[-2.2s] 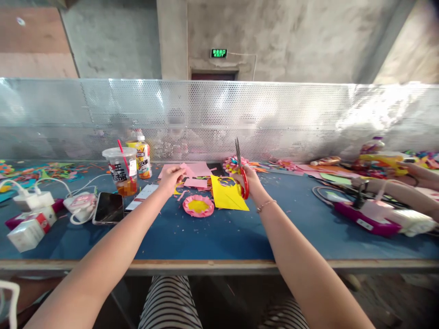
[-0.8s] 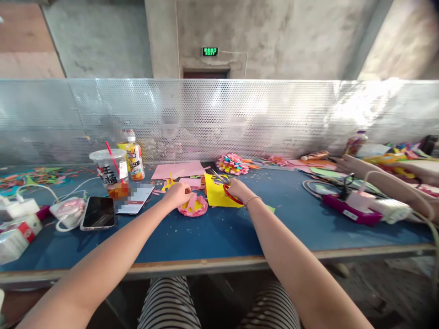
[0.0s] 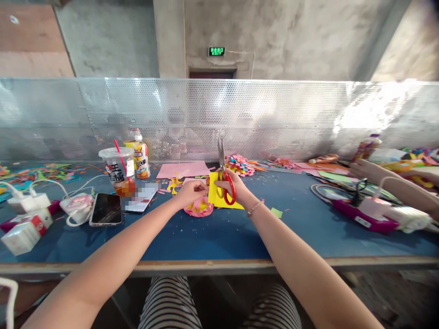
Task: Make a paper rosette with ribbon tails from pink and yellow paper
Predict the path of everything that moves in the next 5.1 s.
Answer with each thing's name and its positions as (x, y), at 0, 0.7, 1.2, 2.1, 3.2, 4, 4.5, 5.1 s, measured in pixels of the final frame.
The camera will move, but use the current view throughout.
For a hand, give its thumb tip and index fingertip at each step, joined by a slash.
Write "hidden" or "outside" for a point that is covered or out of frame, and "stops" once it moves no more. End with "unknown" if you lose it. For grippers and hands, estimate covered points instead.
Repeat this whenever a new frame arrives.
red and yellow scissors: (224, 177) (220, 180) (219, 182) (221, 179) (213, 188) stops
yellow paper strip: (215, 180) (209, 183) (203, 186) (193, 171) (184, 166) stops
left hand: (208, 192)/(208, 192) (204, 186)/(205, 186) (200, 180)/(197, 174) (200, 178)/(199, 181) (193, 170)/(193, 176) (193, 170)/(193, 176) (193, 170)/(193, 176) (190, 169)/(190, 174)
right hand: (215, 182)/(216, 173) (211, 183)/(213, 177) (214, 188)/(213, 181) (211, 179)/(214, 177) (204, 188)/(203, 187) (204, 187)/(206, 191) stops

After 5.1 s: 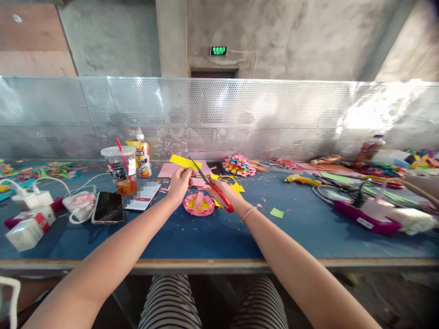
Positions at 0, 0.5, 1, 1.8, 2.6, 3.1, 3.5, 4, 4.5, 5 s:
red and yellow scissors: (213, 187) (214, 186) (216, 187) (213, 188) (211, 190) (224, 190) (236, 192) (243, 197) stops
yellow paper strip: (185, 163) (184, 160) (193, 163) (190, 166) (189, 168) (182, 167) (196, 189) (194, 187) (197, 185) (203, 187)
pink paper strip: (199, 200) (199, 200) (199, 200) (199, 200) (199, 200) (199, 200) (199, 200) (199, 200) (209, 185) (207, 187)
left hand: (191, 168)/(192, 173) (186, 165)/(184, 172) (191, 169)/(191, 174) (182, 162)/(184, 167) (185, 164)/(185, 165) (178, 164)/(178, 166) (194, 185)/(193, 184) (192, 182)/(192, 182) (195, 180)/(196, 181) (205, 182)/(204, 183)
right hand: (203, 187)/(207, 190) (210, 187)/(212, 193) (210, 188)/(212, 195) (208, 190)/(214, 194) (208, 194)/(212, 194) (221, 191)/(225, 185) (237, 191)/(238, 185) (200, 195)/(201, 195) (214, 178)/(216, 177) (208, 186)/(207, 181)

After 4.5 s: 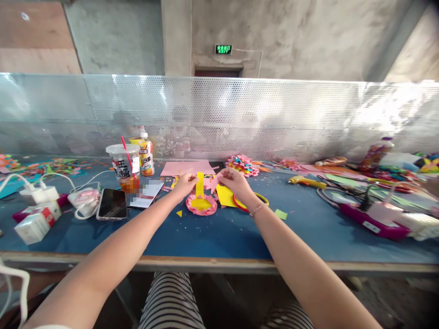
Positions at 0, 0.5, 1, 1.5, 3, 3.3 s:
yellow paper strip: (200, 185) (207, 186) (209, 185) stops
left hand: (198, 180)/(199, 180) (209, 182)/(208, 183) (211, 190)/(210, 182) stops
right hand: (218, 178)/(220, 177) (211, 186)/(210, 180) (213, 185)/(211, 181) (213, 181)/(216, 175) (223, 176)/(221, 175) (215, 182)/(215, 183)

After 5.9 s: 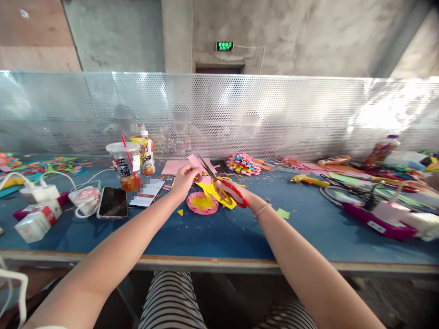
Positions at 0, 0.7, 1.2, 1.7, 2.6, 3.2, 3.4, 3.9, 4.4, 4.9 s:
red and yellow scissors: (220, 184) (219, 184) (217, 184) (217, 184) (218, 184) (217, 184) (217, 184) (218, 183) (218, 183) (238, 190)
pink paper strip: (195, 164) (197, 164) (195, 164) (196, 164) (200, 167) (201, 168) (201, 168) (202, 169) stops
left hand: (200, 168)/(199, 173) (201, 169)/(200, 174) (202, 168)/(199, 173) (202, 168)/(199, 173) (204, 170)/(202, 175) (206, 171)/(204, 176) (206, 170)/(205, 176) (207, 172)/(204, 178) (209, 174)/(206, 180) (208, 177)/(205, 178)
right hand: (215, 182)/(220, 194) (214, 180)/(222, 195) (211, 181)/(220, 195) (210, 182)/(217, 194) (217, 180)/(218, 195) (214, 181)/(217, 197) (210, 182)/(218, 197) (214, 179)/(217, 194) (212, 178)/(218, 194) (233, 187)/(236, 188)

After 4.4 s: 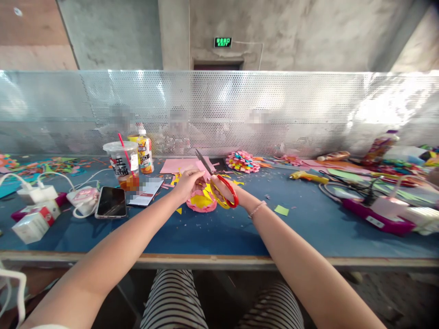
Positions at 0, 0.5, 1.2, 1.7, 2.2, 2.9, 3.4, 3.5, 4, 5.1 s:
red and yellow scissors: (215, 181) (237, 187) (248, 195) stops
yellow paper strip: (206, 193) (206, 193) (207, 193) (204, 188) (209, 173) (212, 173) (212, 170) (212, 170) (212, 170) (216, 169)
pink paper strip: (202, 168) (202, 170) (213, 175) (210, 180) (210, 177) (215, 172) (217, 168) (217, 168) (216, 168) (220, 166)
left hand: (206, 172)/(204, 178) (206, 175)/(203, 176) (204, 186)/(199, 190) (202, 187)/(202, 189) (209, 178)/(207, 179) (209, 183)/(211, 180) (212, 181)/(209, 182) (211, 180)/(208, 183) (209, 181)/(206, 185) (211, 180)/(209, 183)
right hand: (210, 176)/(217, 192) (231, 185)/(235, 185) (217, 182)/(219, 185) (212, 186)/(215, 187) (210, 183)/(214, 184) (214, 179)/(216, 183) (215, 175)/(218, 181) (215, 174)/(218, 180) (215, 174)/(217, 179) (220, 173)/(221, 178)

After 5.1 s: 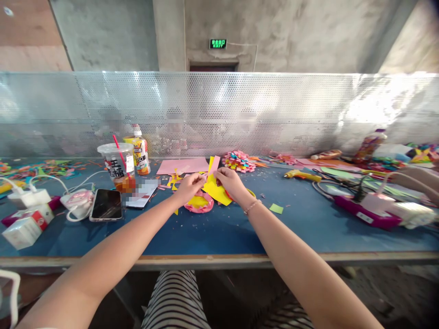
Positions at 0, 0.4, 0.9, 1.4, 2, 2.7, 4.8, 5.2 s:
yellow paper strip: (211, 169) (208, 170) (220, 165) (210, 171) (208, 171) (210, 174) (240, 211) (240, 211)
pink paper strip: (215, 166) (212, 168) (224, 164) (213, 169) (208, 172) (210, 176) (238, 222) (231, 215)
yellow glue gun: (302, 175) (302, 175) (302, 175) (302, 175) (302, 175) (302, 175) hidden (252, 177)
left hand: (206, 180)/(204, 183) (206, 182)/(203, 185) (206, 185)/(203, 189) (208, 182)/(207, 184) (209, 180)/(205, 184) (213, 184)/(208, 188) (236, 227)/(241, 226) (233, 228)/(238, 227)
right hand: (215, 173)/(216, 178) (212, 175)/(214, 179) (221, 168)/(223, 172) (213, 175)/(216, 179) (209, 181)/(213, 181) (214, 187)/(215, 187) unknown

